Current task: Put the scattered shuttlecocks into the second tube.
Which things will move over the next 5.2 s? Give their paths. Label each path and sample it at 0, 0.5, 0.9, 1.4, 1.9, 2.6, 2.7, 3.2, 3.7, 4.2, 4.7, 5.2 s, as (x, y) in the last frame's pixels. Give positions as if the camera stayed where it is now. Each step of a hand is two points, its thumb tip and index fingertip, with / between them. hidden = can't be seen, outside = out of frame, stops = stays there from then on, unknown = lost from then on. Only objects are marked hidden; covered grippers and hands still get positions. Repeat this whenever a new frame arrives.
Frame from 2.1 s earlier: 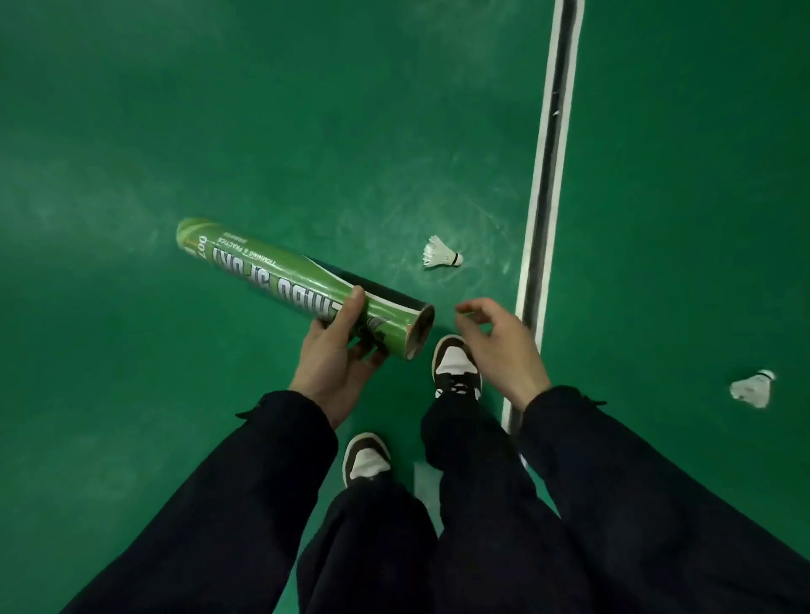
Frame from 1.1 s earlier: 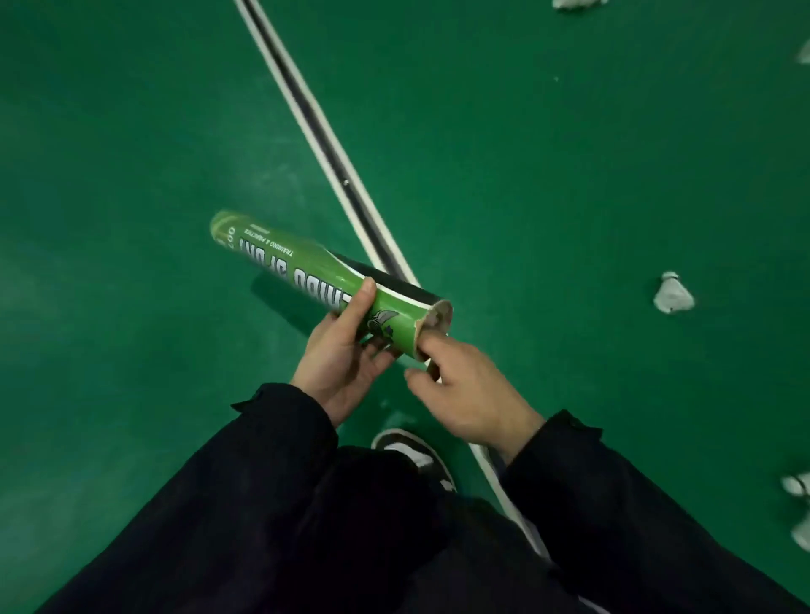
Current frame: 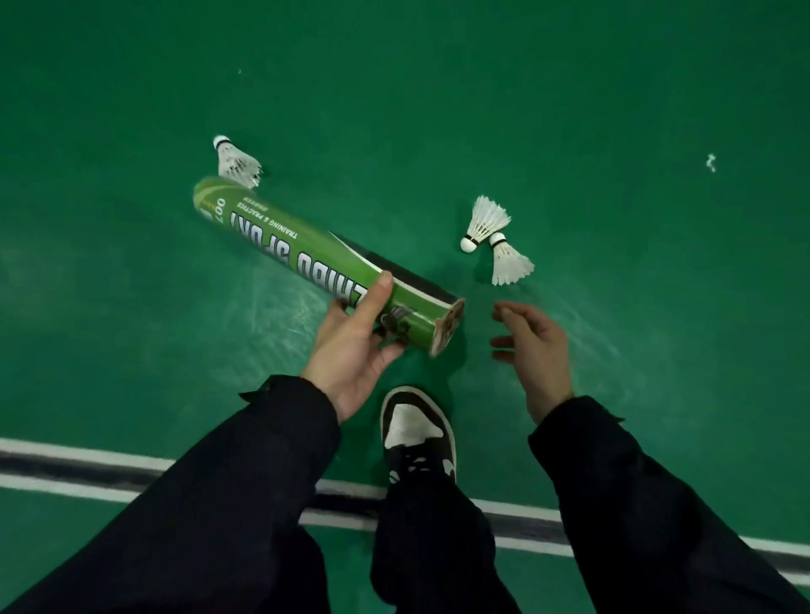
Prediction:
green shuttlecock tube: (329, 263) (309, 216) (288, 248) (260, 248) (254, 233) (197, 246) (180, 249) outside outside outside outside outside
white shuttlecock: (509, 261) (511, 270) (425, 294) hidden hidden hidden hidden hidden hidden hidden hidden hidden
white shuttlecock: (485, 222) (485, 222) (485, 222) (485, 222) (483, 221) (368, 263) hidden hidden hidden hidden hidden hidden
white shuttlecock: (237, 162) (237, 162) (237, 162) (237, 162) (237, 162) (237, 162) (237, 162) (237, 162) (237, 162) (94, 75) hidden hidden
left hand: (389, 278)/(383, 286) (367, 231)/(362, 235) (347, 256)/(353, 263) (331, 262)/(333, 260) (327, 253)/(326, 248) (257, 246)/(280, 249) (246, 256)/(273, 254) outside/(53, 225) outside/(2, 202) outside/(4, 189) outside/(40, 230) outside
right hand: (505, 315)/(495, 309) (512, 272)/(508, 271) (403, 330)/(401, 334) (365, 333)/(355, 325) (473, 238)/(478, 222) (328, 351)/(292, 320) (303, 365)/(277, 336) (93, 327)/(89, 318) (106, 140)/(93, 123) (117, 89)/(97, 83) (27, 290)/(35, 288) outside

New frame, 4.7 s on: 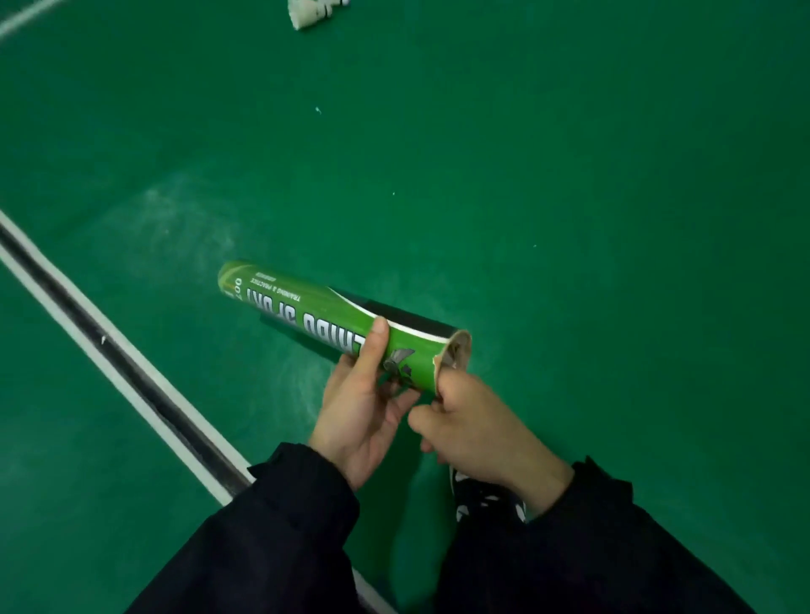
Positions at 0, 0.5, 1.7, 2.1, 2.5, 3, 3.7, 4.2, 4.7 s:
green shuttlecock tube: (346, 324) (362, 251) outside outside outside outside outside outside outside
white shuttlecock: (310, 11) (310, 11) (310, 11) (310, 11) (310, 11) (304, 18) outside outside hidden
left hand: (384, 322)/(401, 336) (418, 245)/(415, 273) unknown
right hand: (415, 406)/(404, 395) (439, 319)/(412, 306) unknown

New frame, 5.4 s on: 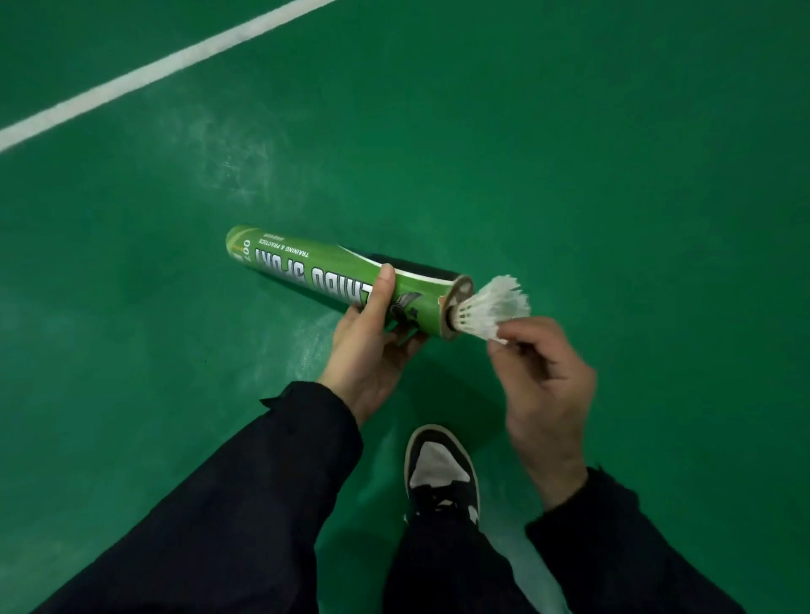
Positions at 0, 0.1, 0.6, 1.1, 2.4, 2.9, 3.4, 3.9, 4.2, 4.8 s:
green shuttlecock tube: (349, 277) (390, 275) outside outside outside outside outside outside outside outside
left hand: (395, 271)/(401, 288) (436, 277)/(437, 292) outside outside outside outside outside outside outside outside
right hand: (487, 346)/(488, 334) (490, 365)/(477, 357) outside outside outside outside outside outside outside outside

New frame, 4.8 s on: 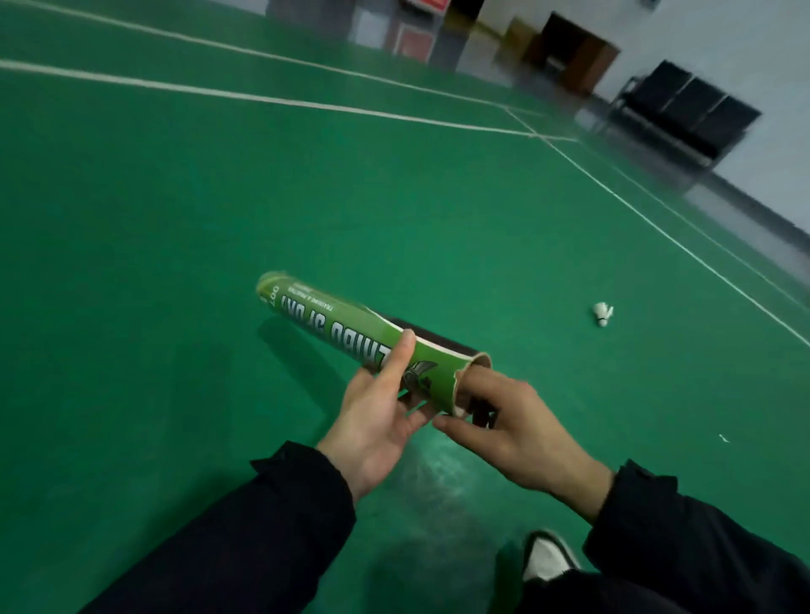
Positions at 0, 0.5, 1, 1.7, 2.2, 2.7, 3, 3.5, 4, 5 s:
green shuttlecock tube: (373, 341) (406, 353) (468, 344) (595, 311) (557, 257) (567, 270) (569, 265) (573, 264) (561, 258) (560, 261)
white shuttlecock with bent feathers: (602, 313) (602, 313) (602, 313) (602, 313) (602, 313) (602, 313) (602, 313) (625, 314) (610, 281) (630, 265)
left hand: (414, 337)/(422, 350) (458, 354)/(440, 369) (502, 346)/(486, 363) (626, 317)/(610, 334) (584, 272)/(570, 284) (595, 281)/(578, 292) (591, 279)/(572, 287) (590, 273)/(574, 284) (583, 256)/(575, 276) (578, 252)/(573, 273)
right hand: (436, 420)/(452, 417) (474, 417)/(463, 406) (522, 393)/(510, 401) (641, 353)/(637, 344) (625, 312)/(619, 309) (615, 310)/(613, 315) (602, 300)/(603, 295) (628, 307)/(627, 308) (614, 282)/(610, 278) (645, 269)/(648, 256)

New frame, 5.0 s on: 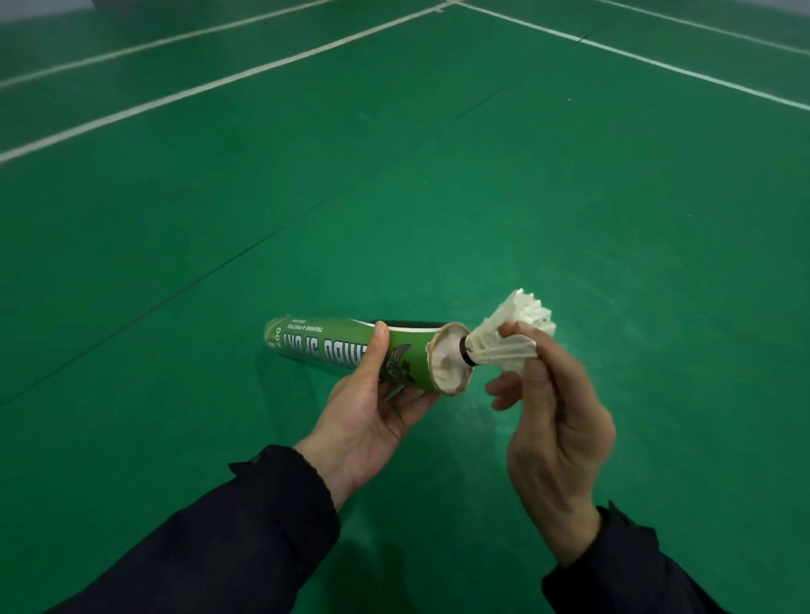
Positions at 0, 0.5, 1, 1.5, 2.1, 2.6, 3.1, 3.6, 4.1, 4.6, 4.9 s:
green shuttlecock tube: (367, 349) (375, 353) (374, 355) (342, 343) (327, 333) (330, 345) (347, 366) (354, 374) (388, 373) (397, 381) (407, 377)
white shuttlecock with bent feathers: (509, 334) (488, 346) (477, 348) (463, 357) (454, 349) hidden hidden hidden hidden hidden hidden
left hand: (390, 325)/(421, 345) (396, 325)/(431, 346) (398, 328)/(435, 348) (389, 325)/(408, 339) (388, 327)/(390, 334) (395, 341)/(396, 349) (208, 343)/(214, 359) (220, 355)/(227, 371) (237, 358)/(264, 362) (245, 360)/(275, 377) (261, 360)/(282, 367)
right hand: (536, 359)/(529, 326) (514, 371)/(513, 327) (517, 362)/(493, 355) (456, 390)/(442, 369) (439, 394)/(418, 384) (415, 383)/(412, 383) (467, 378)/(449, 370) (471, 364)/(459, 365) (528, 359)/(514, 370) (539, 357)/(518, 359) (529, 357)/(523, 361)

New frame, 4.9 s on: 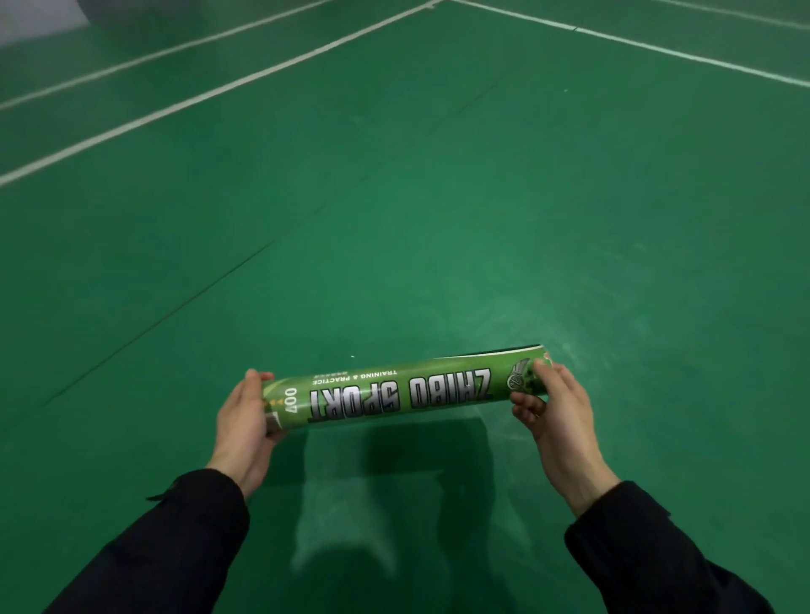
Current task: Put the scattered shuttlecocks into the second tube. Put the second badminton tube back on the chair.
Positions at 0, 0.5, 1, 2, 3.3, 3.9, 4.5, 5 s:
green shuttlecock tube: (406, 387) (708, 330) hidden hidden hidden hidden outside outside
left hand: (258, 376)/(279, 381) (295, 218)/(327, 268) unknown
right hand: (531, 362)/(525, 366) outside unknown

